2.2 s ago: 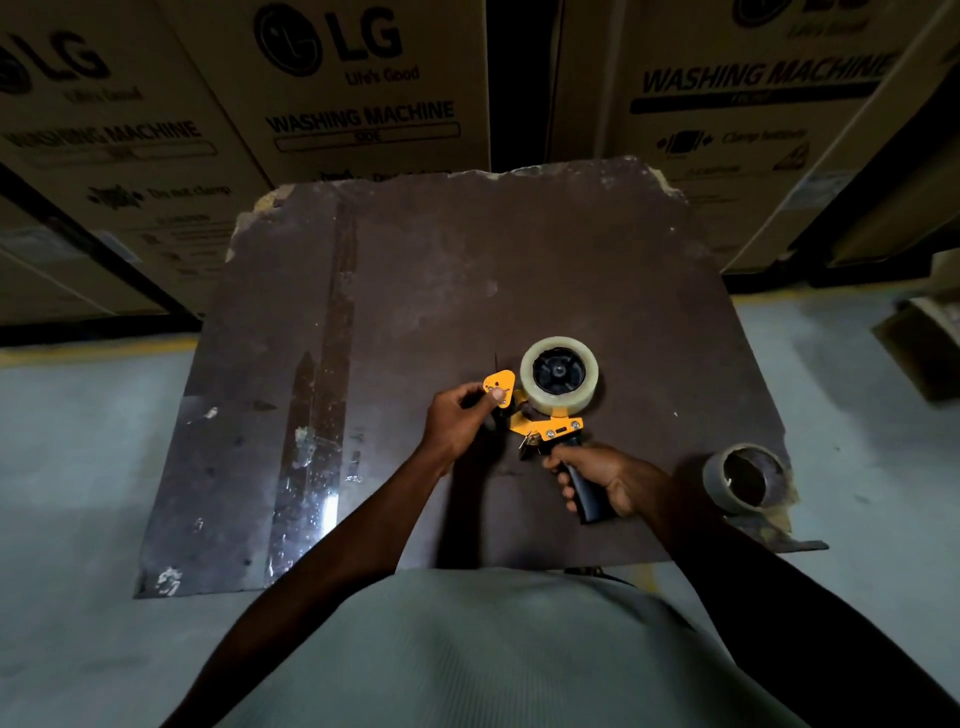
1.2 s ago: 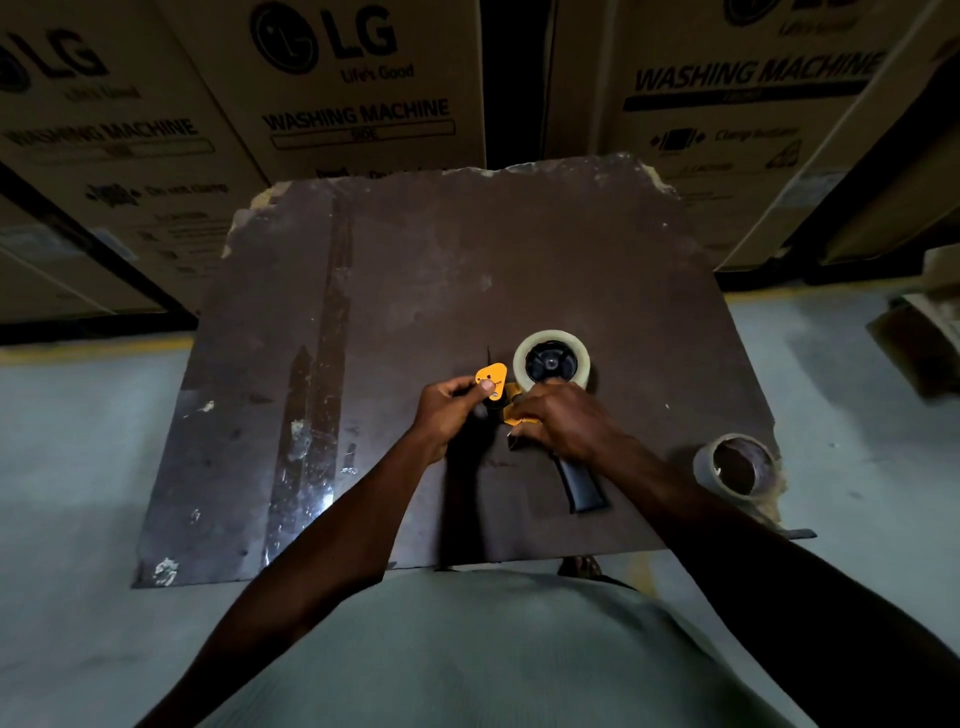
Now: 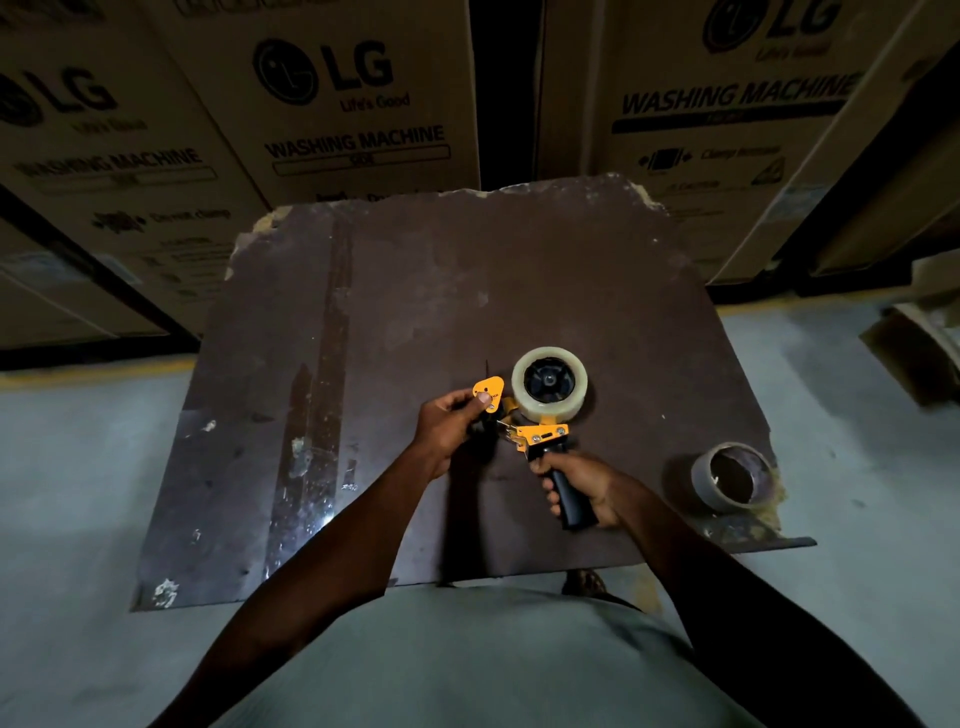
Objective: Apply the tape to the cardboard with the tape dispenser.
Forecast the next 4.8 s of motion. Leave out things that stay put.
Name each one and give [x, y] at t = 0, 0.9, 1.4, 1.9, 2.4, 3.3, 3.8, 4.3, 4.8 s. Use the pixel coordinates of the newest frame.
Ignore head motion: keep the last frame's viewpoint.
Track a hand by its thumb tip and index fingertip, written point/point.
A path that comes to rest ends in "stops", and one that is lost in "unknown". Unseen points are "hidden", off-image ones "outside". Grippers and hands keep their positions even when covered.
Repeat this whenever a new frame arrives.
orange and black tape dispenser with clear tape roll: [542, 426] [552, 424] [542, 448] [539, 450] [549, 464] [572, 512] [582, 527] [607, 572] [622, 602]
left hand: [488, 401]/[486, 396] [486, 388]/[491, 395] [499, 408]/[500, 411] [496, 409]/[497, 407] [510, 407]/[486, 396] [507, 462]/[522, 427] [540, 572]/[555, 471] [554, 579]/[560, 517] [543, 569]/[569, 541]
right hand: [534, 475]/[541, 480] [563, 482]/[576, 478] [558, 506]/[580, 497] [547, 519]/[560, 516] [551, 529]/[558, 525] [574, 577]/[585, 569] [587, 596]/[599, 588] [611, 646]/[624, 641] [628, 684]/[638, 685]

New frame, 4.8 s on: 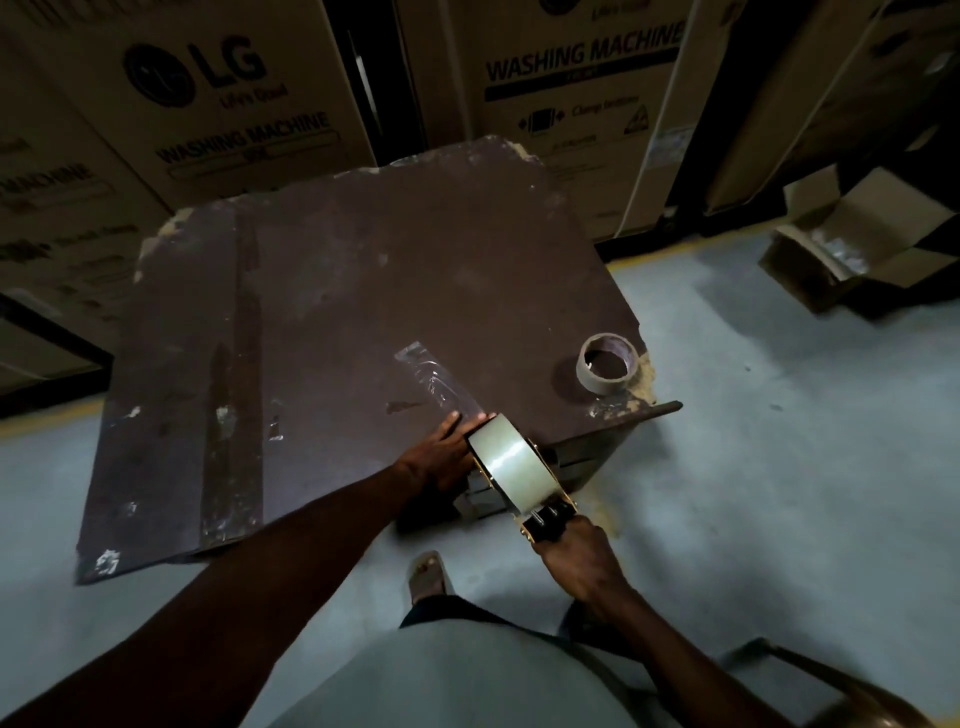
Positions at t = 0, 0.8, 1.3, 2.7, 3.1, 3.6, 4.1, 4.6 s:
orange and black tape dispenser with clear tape roll: [521, 477] [541, 490] [535, 501] [458, 303] [461, 231] [441, 212] [443, 225] [440, 252]
left hand: [459, 473]/[482, 448] [455, 477]/[499, 427] [454, 477]/[498, 426] [397, 317]/[380, 284] [400, 252]/[381, 231] [371, 233]/[354, 218] [356, 233]/[348, 221] [356, 235]/[346, 228]
right hand: [527, 537]/[544, 544] [539, 560]/[550, 553] [536, 578]/[544, 579] [446, 356]/[469, 361] [458, 280]/[478, 285] [437, 263]/[452, 265] [453, 274]/[464, 275] [466, 302]/[470, 301]

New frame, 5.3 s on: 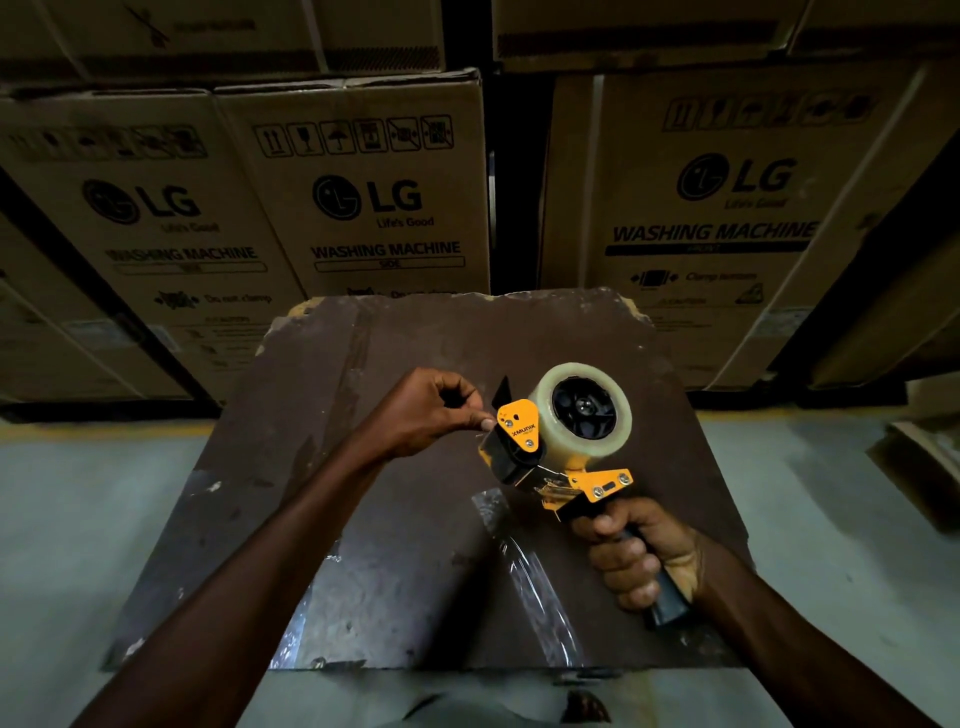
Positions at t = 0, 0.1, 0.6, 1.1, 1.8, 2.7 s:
orange and black tape dispenser with clear tape roll: [571, 462] [572, 462] [569, 464] [564, 471] [533, 424] [527, 428]
left hand: [488, 424]/[478, 419] [489, 423]/[489, 418] [489, 412]/[502, 410] [471, 400]/[480, 391] [449, 447]/[455, 443] [454, 481]/[459, 485]
right hand: [590, 527]/[597, 527] [590, 527]/[596, 526] [584, 529]/[591, 527] [572, 531]/[581, 529] [519, 460]/[537, 460] [523, 453]/[536, 476]

